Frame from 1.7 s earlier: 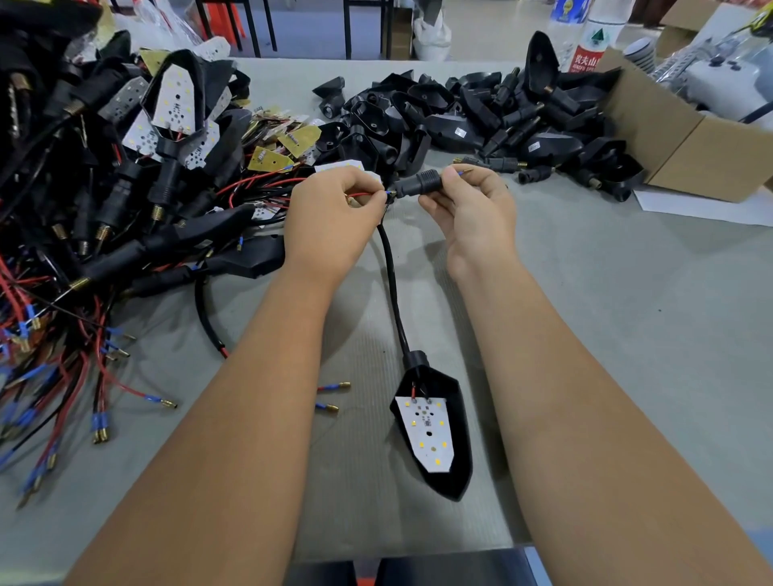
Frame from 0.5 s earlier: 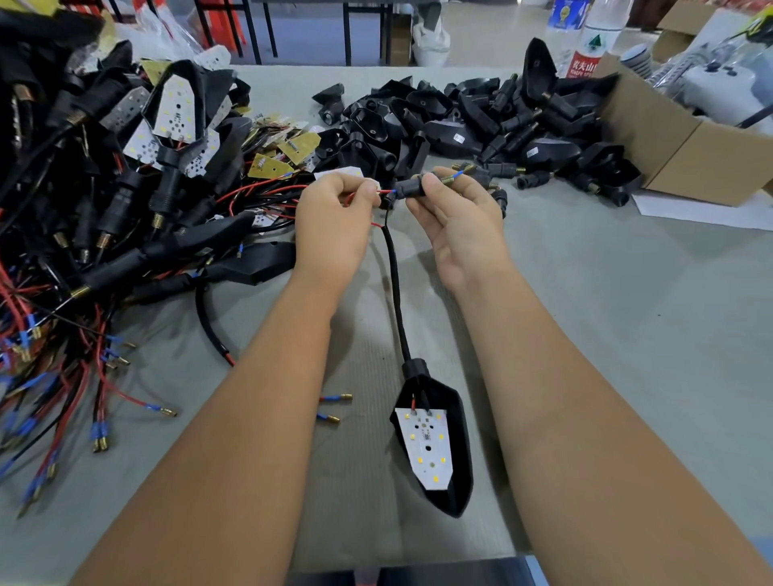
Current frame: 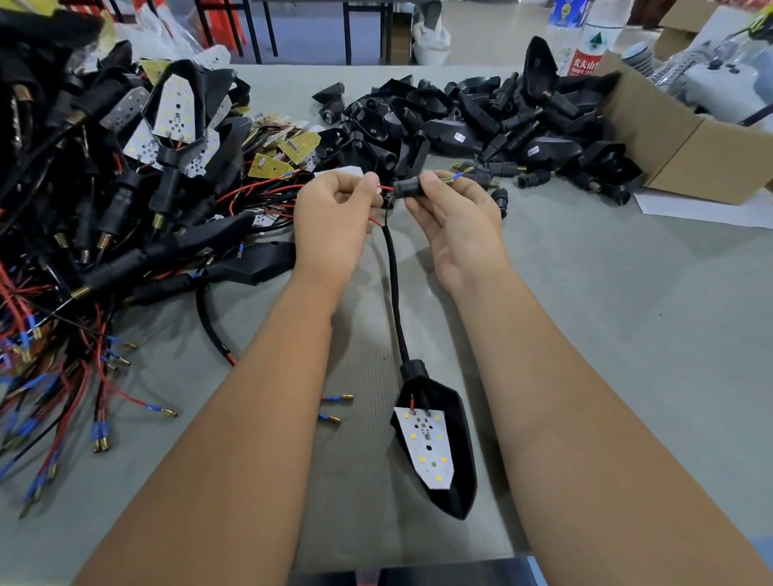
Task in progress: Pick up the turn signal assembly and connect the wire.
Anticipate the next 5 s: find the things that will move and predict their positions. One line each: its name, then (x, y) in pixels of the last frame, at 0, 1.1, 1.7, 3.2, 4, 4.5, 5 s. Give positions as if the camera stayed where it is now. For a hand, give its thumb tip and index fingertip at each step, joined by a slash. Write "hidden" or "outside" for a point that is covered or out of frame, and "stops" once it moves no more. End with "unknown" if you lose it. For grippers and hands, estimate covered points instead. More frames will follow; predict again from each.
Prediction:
black turn signal with LED board and cable: (435, 442) (424, 420) (399, 413) (374, 393) (364, 357) (358, 323) (359, 297)
black rubber stem with brass thread: (412, 187) (439, 187) (401, 205) (418, 208) (421, 197) (415, 196) (428, 190)
left hand: (369, 175)/(377, 188) (396, 207)/(404, 208) (356, 165)/(390, 194) (403, 225)/(388, 206) (401, 208)/(406, 200) (395, 214)/(407, 227) (395, 212)/(405, 236)
right hand: (420, 182)/(429, 181) (449, 169)/(464, 190) (404, 174)/(405, 183) (415, 179)/(419, 189) (424, 178)/(429, 186) (419, 180)/(428, 190) (436, 175)/(438, 184)

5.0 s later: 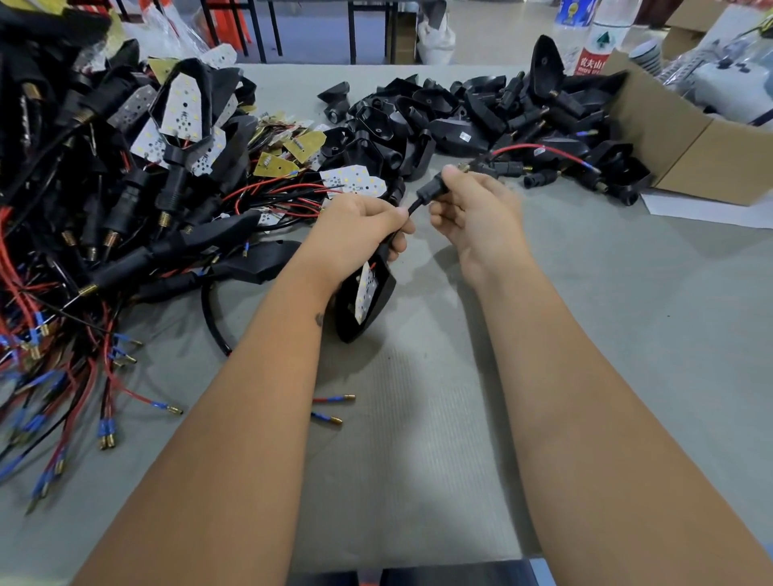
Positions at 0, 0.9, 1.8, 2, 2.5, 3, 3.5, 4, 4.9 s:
black turn signal with LED board and cable: (364, 296) (381, 251) (383, 192) (384, 189) (353, 180) (335, 174) (293, 133) outside hidden
black rubber stem with brass thread: (434, 188) (429, 188) (460, 174) (462, 169) (437, 176) (418, 179) (374, 177) (135, 99) hidden
left hand: (400, 211)/(410, 235) (391, 191)/(395, 201) (382, 179)/(385, 190) (382, 180)/(379, 203) (351, 177)/(318, 164) (332, 158)/(324, 159) (291, 141)/(294, 146) (87, 35)/(93, 39) (329, 151)/(348, 150)
right hand: (442, 174)/(444, 183) (441, 172)/(442, 181) (409, 189)/(439, 172) (413, 180)/(451, 164) (478, 166)/(453, 168) (466, 175)/(462, 176) (405, 188)/(403, 191) (138, 150)/(124, 131) (399, 210)/(386, 199)

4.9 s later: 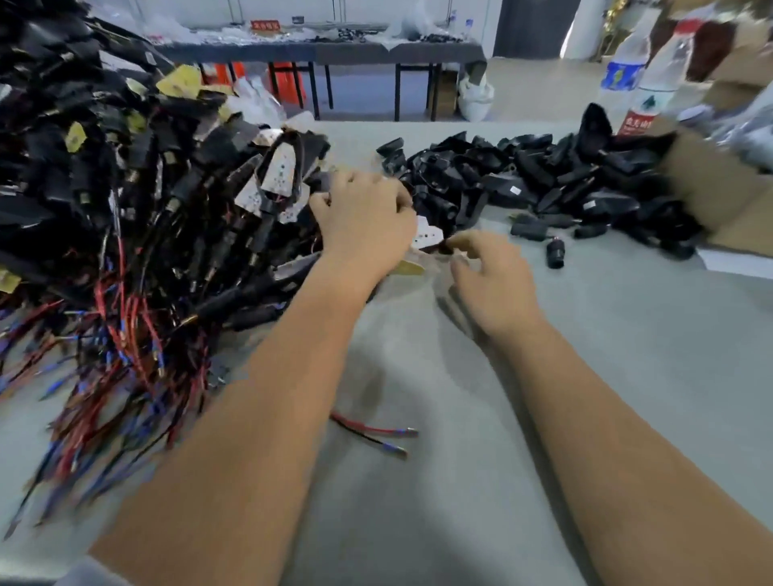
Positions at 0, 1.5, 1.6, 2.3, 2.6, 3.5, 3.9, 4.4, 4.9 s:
white and yellow LED board with cable: (425, 234) (653, 203) (651, 239) (678, 208) (677, 208) (602, 161) (612, 171) (604, 233) (600, 242)
black turn signal housing: hidden hidden hidden hidden hidden hidden (521, 213) (487, 244) (451, 254)
black turn signal housing: hidden hidden hidden hidden hidden hidden (647, 236) (660, 263) (660, 263)
left hand: (396, 203)/(412, 201) (451, 231)/(458, 216) (439, 236)/(445, 229) (446, 224)/(425, 264) (433, 228)/(407, 264) (480, 217)/(493, 226) (481, 197)/(499, 204) (474, 237)/(499, 243) (469, 238)/(482, 235)
right hand: (456, 256)/(443, 245) (504, 203)/(486, 206) (527, 203)/(513, 204) (547, 202)/(526, 211) (574, 201)/(553, 208) (581, 210)/(593, 189) (519, 232)/(525, 195) (480, 251)/(482, 209) (477, 214)/(468, 218)

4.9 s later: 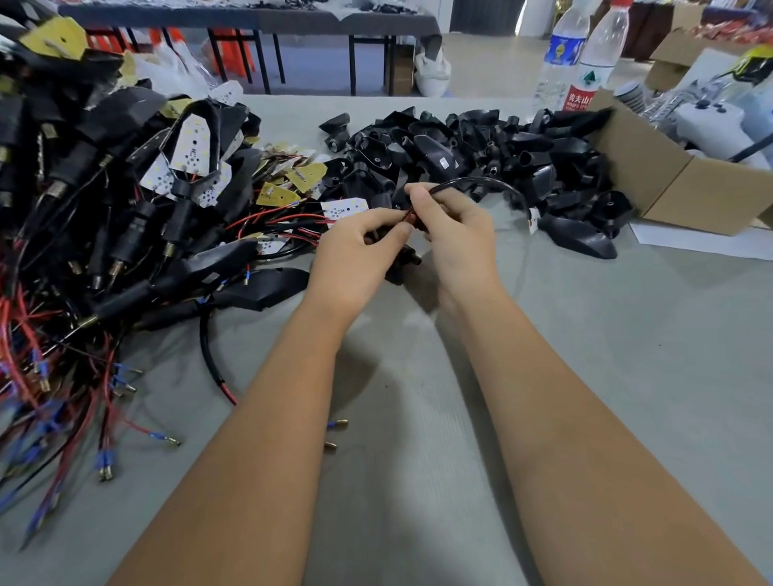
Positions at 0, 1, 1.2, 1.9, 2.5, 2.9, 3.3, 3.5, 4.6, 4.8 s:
white and yellow LED board with cable: (534, 220) (548, 219) (549, 223) (543, 228) (545, 228) (545, 228) (539, 229) (540, 232) (573, 230) (529, 212)
black turn signal housing: (389, 237) (381, 244) (367, 201) (396, 183) (406, 189) (406, 186) (418, 186) (416, 191) (426, 193) (408, 199)
left hand: (406, 220)/(420, 215) (371, 201)/(372, 216) (341, 192)/(335, 187) (377, 224)/(361, 206) (382, 223)/(374, 200) (384, 215)/(371, 196) (387, 194)/(385, 172) (371, 189)/(396, 172) (382, 210)/(395, 197) (357, 206)/(373, 198)
right hand: (413, 193)/(404, 198) (447, 189)/(432, 202) (465, 164)/(443, 168) (430, 186)/(420, 182) (435, 198)/(426, 196) (421, 197)/(413, 192) (399, 203)/(394, 206) (406, 206)/(402, 207) (416, 196)/(416, 221) (452, 184)/(444, 192)

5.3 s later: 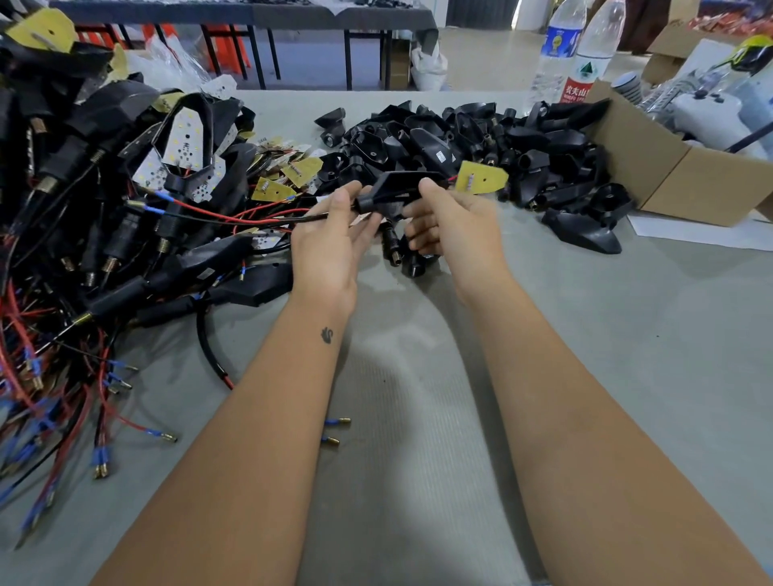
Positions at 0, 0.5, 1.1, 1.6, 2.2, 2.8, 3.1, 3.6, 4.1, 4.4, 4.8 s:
white and yellow LED board with cable: (481, 179) (465, 210) (440, 203) (423, 191) (412, 206) (403, 201) (419, 200) (410, 203) (369, 246) (372, 272) (414, 321)
black turn signal housing: (403, 191) (406, 193) (410, 219) (410, 195) (400, 211) (393, 200) (410, 208) (409, 204) (370, 246) (364, 281) (409, 327)
left hand: (342, 196)/(362, 188) (340, 195)/(363, 189) (370, 194)/(380, 195) (361, 188)/(378, 182) (374, 185)/(381, 183) (362, 187)/(369, 183) (374, 190)/(381, 185) (389, 201)/(370, 190) (350, 164)/(381, 184) (380, 204)/(403, 229) (413, 250)/(416, 272)
right hand: (423, 183)/(408, 215) (478, 187)/(461, 208) (434, 204)/(442, 200) (427, 193)/(424, 198) (426, 195)/(413, 196) (422, 194)/(404, 196) (441, 187)/(423, 187) (418, 189)/(430, 191) (383, 180)/(388, 240) (443, 183)/(432, 228) (397, 215)/(395, 203)

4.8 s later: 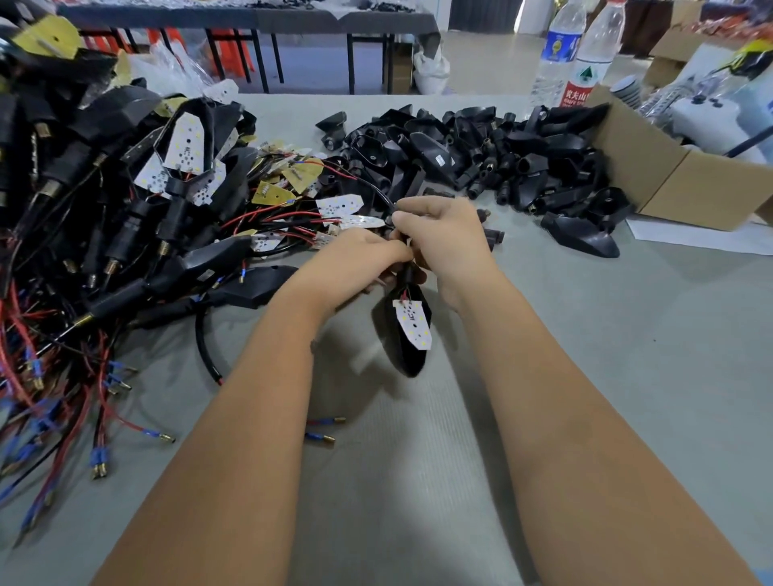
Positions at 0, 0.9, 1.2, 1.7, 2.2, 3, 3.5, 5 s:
white and yellow LED board with cable: (412, 324) (395, 389) (379, 435) (388, 459) (388, 478) (383, 481) stops
black turn signal housing: (407, 330) (397, 386) (373, 430) (374, 459) (373, 477) (371, 481) (370, 488) (370, 489)
black rubber stem with brass thread: hidden hidden (386, 240) (408, 228) (421, 208) (413, 203) (437, 207) (429, 210)
left hand: (411, 254)/(414, 275) (310, 209)/(326, 196) (353, 226)/(375, 212) (357, 229)/(379, 218) (377, 226)/(386, 235) (389, 207)/(393, 216) (403, 229)/(411, 243) (397, 226)/(400, 228)
right hand: (396, 219)/(394, 207) (375, 247)/(372, 253) (401, 261)/(378, 216) (404, 228)/(406, 229) (419, 199)/(395, 203) (410, 207)/(418, 209) (441, 184)/(424, 202) (428, 191)/(422, 199)

